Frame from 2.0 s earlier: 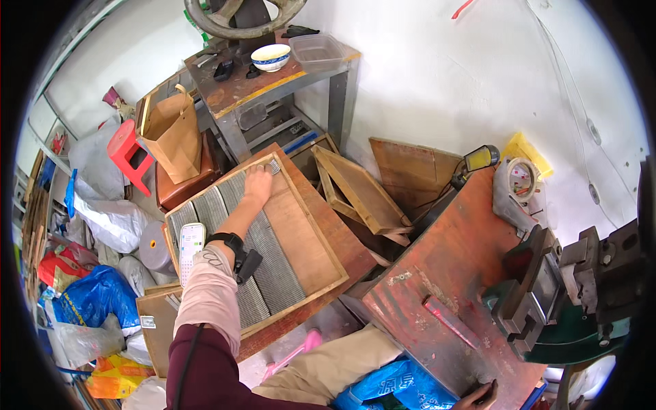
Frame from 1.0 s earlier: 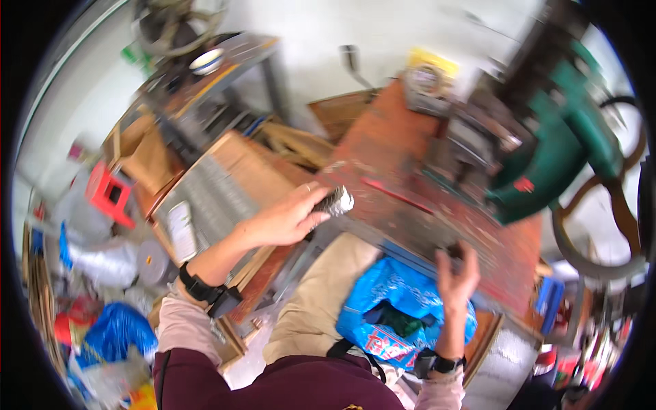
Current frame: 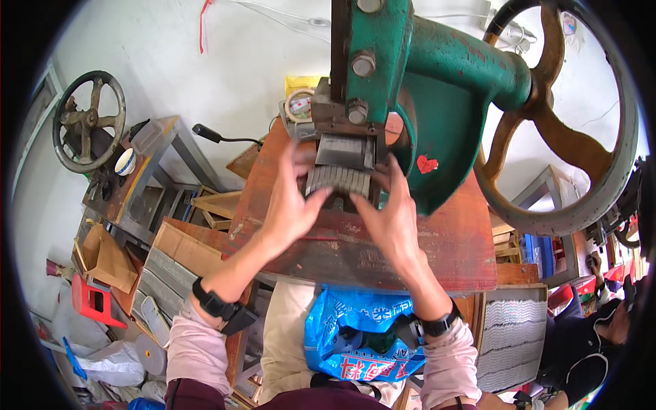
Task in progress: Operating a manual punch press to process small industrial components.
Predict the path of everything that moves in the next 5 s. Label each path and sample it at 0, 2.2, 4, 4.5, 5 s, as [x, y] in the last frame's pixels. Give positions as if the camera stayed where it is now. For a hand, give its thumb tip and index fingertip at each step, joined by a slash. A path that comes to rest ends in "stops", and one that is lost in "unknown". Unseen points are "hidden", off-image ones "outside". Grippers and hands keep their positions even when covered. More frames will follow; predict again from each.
stack of ribbed metal strips: [337, 181] [344, 144] [344, 144] hidden hidden
flat red bar: hidden [342, 148] [300, 237] stops
large press handwheel with brown spokes: [554, 108] hidden hidden [516, 98] hidden
left hand: [328, 191]/[295, 143] [343, 152]/[301, 132] [331, 176]/[320, 129] [312, 141]/[299, 125] [288, 235]/[279, 210]

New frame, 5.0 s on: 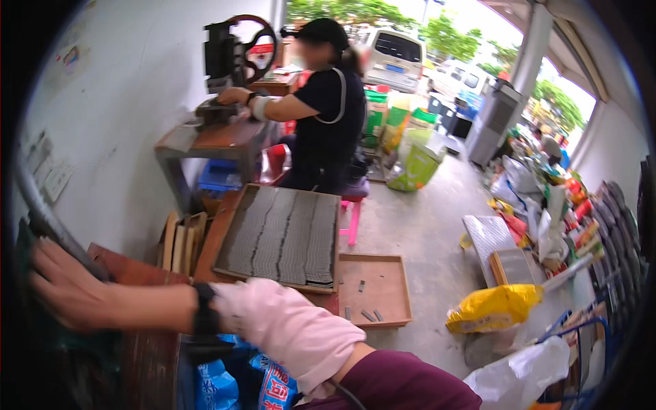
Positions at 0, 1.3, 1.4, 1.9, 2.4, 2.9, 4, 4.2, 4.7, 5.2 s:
stack of ribbed metal strips: hidden [167, 398] [169, 399] [177, 399] [149, 380] [150, 386] hidden hidden [146, 372] [152, 385]
small dark block: hidden hidden hidden hidden [167, 346] [158, 365] hidden hidden hidden hidden
left hand: outside [189, 397]/[170, 406] [191, 399]/[172, 408] [198, 399]/outside [163, 382]/[151, 388] [166, 391]/[141, 384] [146, 383]/[135, 372] [151, 384]/[140, 376] [159, 377]/[140, 371] [164, 400]/[141, 389]
right hand: [48, 302]/[38, 280] [181, 372]/[173, 361] [184, 374]/[175, 362] [178, 377]/[171, 367] [158, 346]/[158, 345] [161, 371]/[155, 365] [139, 332]/[127, 317] [140, 342]/[129, 328] [129, 334]/[126, 349] [160, 380]/[138, 370]

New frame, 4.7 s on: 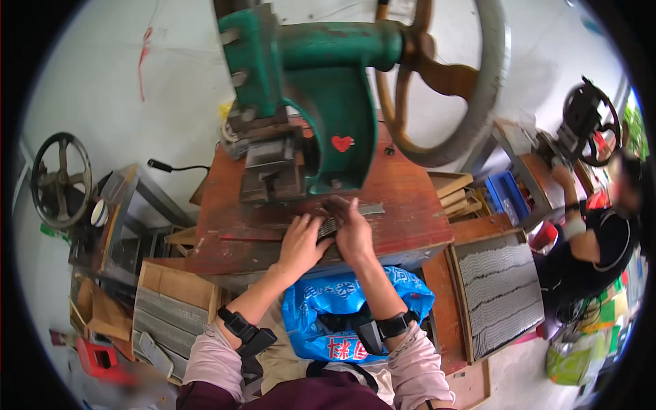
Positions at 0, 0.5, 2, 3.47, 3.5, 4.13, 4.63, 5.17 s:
stack of ribbed metal strips: [328, 227] [309, 239] [258, 140] stops
flat red bar: [252, 236] [252, 236] [273, 154] [278, 154] [277, 154] [267, 154] [270, 154] [263, 233]
left hand: [328, 240]/[322, 218] [306, 254]/[305, 227] [262, 156]/[247, 146] [272, 161]/[252, 148] [271, 160]/[246, 148] [269, 154]/[235, 156] [260, 161]/[236, 144] [270, 197]/[258, 169]
right hand: [360, 198]/[335, 196] [330, 246]/[327, 219] [303, 166]/[310, 140] outside outside [484, 109]/[500, 113] outside outside

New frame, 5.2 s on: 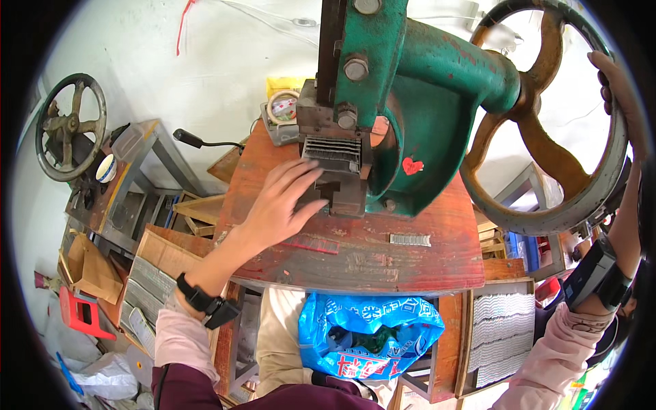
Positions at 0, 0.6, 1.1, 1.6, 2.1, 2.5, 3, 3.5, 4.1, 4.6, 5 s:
stack of ribbed metal strips: [332, 152] [346, 156] [341, 342] [327, 341] hidden hidden hidden hidden hidden hidden hidden
single ribbed metal strip: [410, 240] [410, 240] [410, 240] [404, 240] [311, 326] [171, 271] [96, 212] stops
small dark block: hidden hidden hidden hidden hidden [344, 259] [358, 256] [355, 252] stops
left hand: [320, 205]/[316, 171] [343, 173]/[339, 146] [340, 326]/[352, 337] [338, 321]/[344, 318] [324, 329]/[319, 305] [169, 278]/[175, 276] [110, 215]/[108, 218] [203, 313]/[196, 304] [172, 317]/[169, 309] [142, 340]/[136, 324] [141, 338]/[135, 322]
right hand: [592, 58]/[599, 82] [584, 50]/[592, 72] [574, 79]/[589, 83] [419, 246]/[422, 235] [330, 321]/[325, 314] [334, 256]/[336, 246] [350, 249]/[356, 242] [346, 246]/[352, 240] stops

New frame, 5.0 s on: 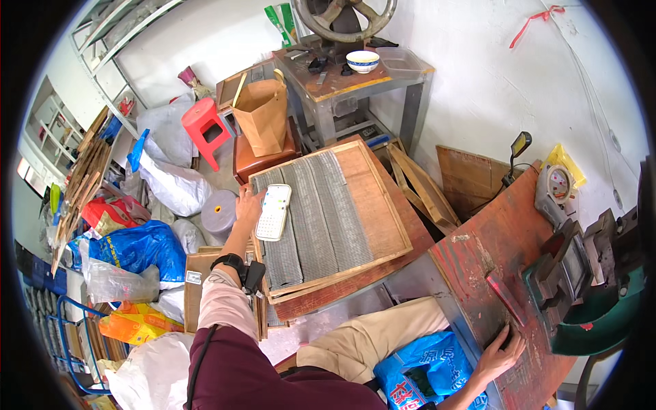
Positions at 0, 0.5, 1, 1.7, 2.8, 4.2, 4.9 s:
phone in a white case: [273, 212] [273, 212] [275, 208] [293, 146] [325, 80] stops
stack of ribbed metal strips: hidden hidden hidden hidden hidden [377, 230] [372, 209]
small dark block: [507, 337] [508, 338] [505, 339] [504, 342] [504, 345] [496, 338] [501, 373]
left hand: [256, 203]/[265, 189] [264, 206]/[256, 193] [286, 211]/[260, 198] [297, 157]/[271, 144] [329, 225]/[328, 213] [368, 236]/[374, 222] [373, 215]/[377, 210]
right hand: [509, 329]/[513, 327] [510, 330]/[513, 328] [507, 330]/[511, 328] [509, 332]/[513, 331] [508, 334]/[512, 333] [501, 328]/[504, 326] [501, 368]/[509, 367]

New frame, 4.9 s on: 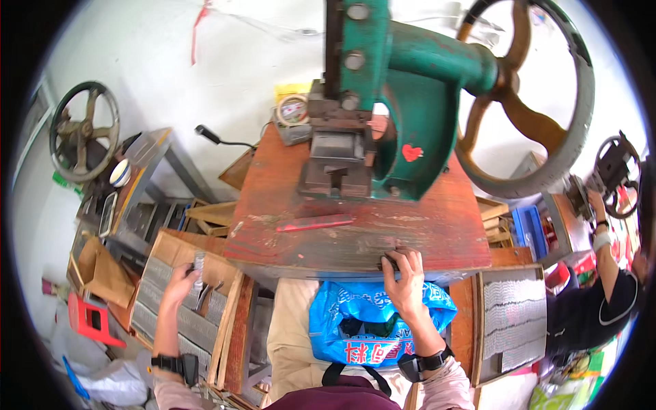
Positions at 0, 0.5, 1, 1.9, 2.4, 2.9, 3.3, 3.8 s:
stack of ribbed metal strips: [197, 269] [365, 252] [363, 246] [347, 246] [347, 247] [344, 241] [351, 239] [351, 239]
small dark block: [391, 262] hidden hidden [379, 253] [378, 255] [381, 256] [395, 252] hidden
left hand: [199, 272]/[201, 265] [343, 261]/[349, 239] [351, 259]/[358, 229] [335, 261]/[335, 228] [335, 261]/[332, 229] [332, 258]/[331, 228] [343, 262]/[342, 226] [284, 284]/[280, 276]
right hand: [386, 259]/[390, 252] [361, 265]/[366, 223] [389, 228]/[379, 218] [365, 258]/[372, 236] [368, 259]/[372, 246] [369, 257]/[377, 252] [384, 249]/[391, 245] [361, 268]/[363, 263]

